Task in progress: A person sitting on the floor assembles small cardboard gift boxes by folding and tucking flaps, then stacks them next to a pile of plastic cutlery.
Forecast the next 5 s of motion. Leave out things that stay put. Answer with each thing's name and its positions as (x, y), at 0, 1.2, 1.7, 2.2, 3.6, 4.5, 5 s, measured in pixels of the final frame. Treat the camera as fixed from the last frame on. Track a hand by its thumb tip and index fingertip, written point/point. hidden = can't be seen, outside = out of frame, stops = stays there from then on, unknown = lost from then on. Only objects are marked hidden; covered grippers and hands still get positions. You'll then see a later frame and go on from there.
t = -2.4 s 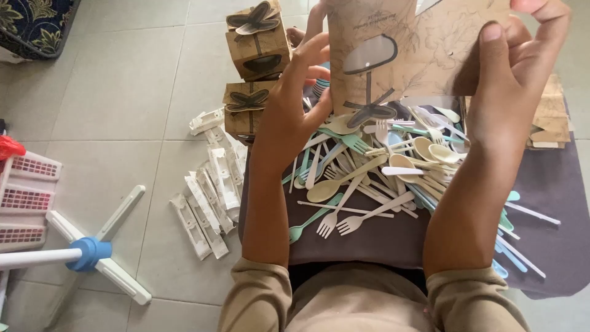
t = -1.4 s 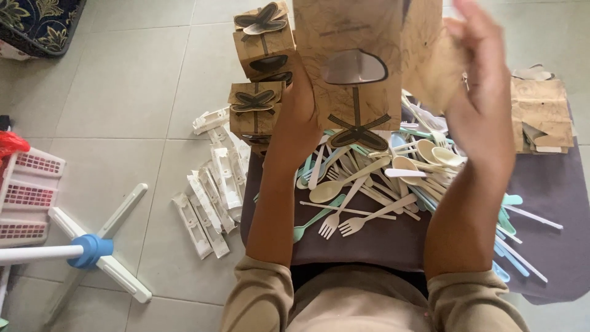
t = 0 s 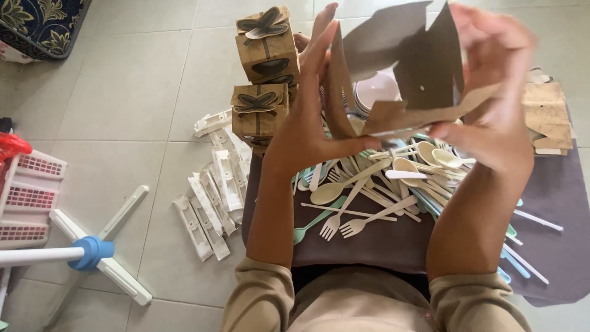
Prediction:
brown cardboard gift box: (401, 72) (394, 64) (407, 54) (386, 53) (407, 53) (405, 53) (398, 59)
left hand: (378, 149)/(334, 33) (385, 131)/(328, 30) (377, 124)/(317, 27) (398, 118)/(343, 39) (385, 120)/(368, 67) (379, 120)/(380, 77) (394, 133)/(377, 77)
right hand: (421, 138)/(482, 18) (428, 103)/(555, 3) (400, 94)/outside (369, 104)/(462, 23) (416, 72)/(424, 65) (423, 67)/(443, 31) (442, 56)/(548, 3)

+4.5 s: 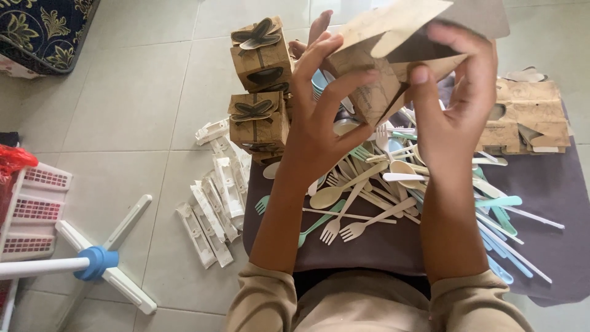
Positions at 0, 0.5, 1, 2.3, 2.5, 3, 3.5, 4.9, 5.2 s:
brown cardboard gift box: (396, 55) (390, 61) (389, 49) (373, 66) (366, 69) (363, 70) (358, 60) (349, 46) (361, 50)
left hand: (375, 121)/(373, 79) (390, 134)/(370, 80) (356, 94)/(328, 37) (383, 120)/(344, 47) (378, 121)/(352, 58) (375, 119)/(352, 59) (371, 112)/(346, 57) (363, 105)/(336, 48) (372, 101)/(378, 70)
right hand: (415, 68)/(432, 33) (434, 57)/(530, 2) (441, 72)/outside (405, 72)/(410, 68) (407, 75)/(409, 75) (411, 79)/(412, 82) (398, 93)/(412, 62) (401, 83)/(416, 50) (376, 107)/(412, 53)

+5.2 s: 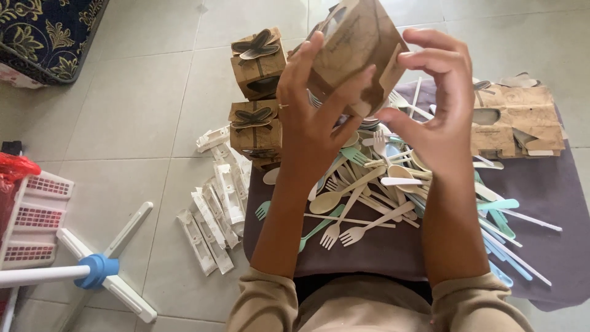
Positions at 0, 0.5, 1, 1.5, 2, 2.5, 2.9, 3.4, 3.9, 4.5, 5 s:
brown cardboard gift box: (355, 57) (354, 57) (364, 56) (384, 51) (399, 40) (365, 46) (369, 64) (370, 64) (355, 61) (361, 62) (385, 90)
left hand: (367, 107)/(372, 77) (368, 107)/(357, 71) (381, 114)/(372, 81) (363, 117)/(356, 55) (355, 98)/(325, 51) (306, 89)/(324, 56) (334, 108)/(328, 80) (328, 86)/(337, 54) (314, 79)/(349, 62) (322, 82)/(352, 72) (353, 98)/(369, 74)
right hand: (371, 113)/(404, 60) (368, 106)/(377, 78) (371, 97)/(396, 73) (406, 74)/(445, 18) (463, 66)/(455, 51) (402, 84)/(413, 48) (415, 72)/(417, 60) (420, 70)/(416, 53) (388, 109)/(385, 89) (371, 115)/(379, 101) (415, 60)/(425, 63)

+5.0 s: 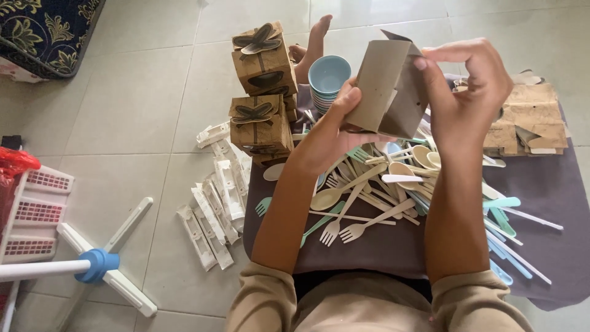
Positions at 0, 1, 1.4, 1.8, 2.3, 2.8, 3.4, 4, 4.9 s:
brown cardboard gift box: (389, 88) (333, 56) (351, 58) (364, 59) (340, 60) (349, 66) (355, 63) (370, 70) (375, 73)
small pale pink bowl: hidden (368, 100) (416, 29) (369, 64) (338, 50) (332, 56) (341, 60) hidden hidden
left hand: (356, 95)/(373, 71) (289, 68)/(327, 55) (319, 75)/(329, 56) (320, 73)/(363, 67) (297, 82)/(318, 67) (303, 76)/(330, 58) (333, 87)/(323, 51) (365, 110)/(325, 49) (336, 89)/(339, 65)
right hand: (420, 57)/(430, 60) (382, 104)/(382, 101) (425, 58)/(427, 52) (394, 91)/(375, 91) (393, 100)/(386, 82) (382, 115)/(366, 58) (387, 111)/(366, 71) (392, 83)/(411, 76) (396, 95)/(393, 77)

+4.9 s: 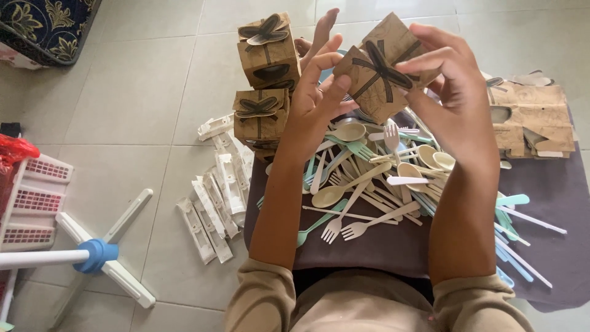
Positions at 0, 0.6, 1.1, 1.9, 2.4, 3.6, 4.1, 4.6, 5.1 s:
brown cardboard gift box: (385, 68) (381, 82) (379, 76) (378, 77) (371, 79) (386, 79) (391, 78) (388, 78) (387, 82)
left hand: (345, 84)/(348, 59) (379, 114)/(374, 96) (360, 88)/(356, 73) (341, 75)/(347, 63) (339, 74)/(346, 66) (369, 92)/(361, 94) (383, 107)/(373, 109) (372, 105)/(368, 107) (369, 98)/(353, 103)
right hand: (405, 91)/(404, 73) (384, 107)/(384, 85) (396, 84)/(397, 79) (398, 84)/(404, 77) (390, 91)/(389, 89) (392, 81)/(403, 87) (394, 76)/(406, 84) (395, 79)/(405, 87) (398, 89)/(416, 75)

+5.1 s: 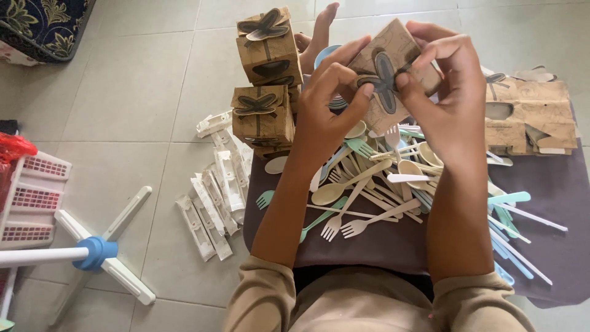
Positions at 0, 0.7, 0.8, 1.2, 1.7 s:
brown cardboard gift box: (389, 76) (336, 61) (330, 62) (266, 88) (253, 98)
left hand: (371, 93)/(355, 98) (321, 76)/(302, 55) (310, 78)/(288, 51) (196, 109)/(201, 84) (197, 112)/(194, 90)
right hand: (401, 83)/(419, 68) (329, 122)/(370, 43) (327, 125)/(364, 49) (290, 134)/(299, 60) (273, 127)/(266, 76)

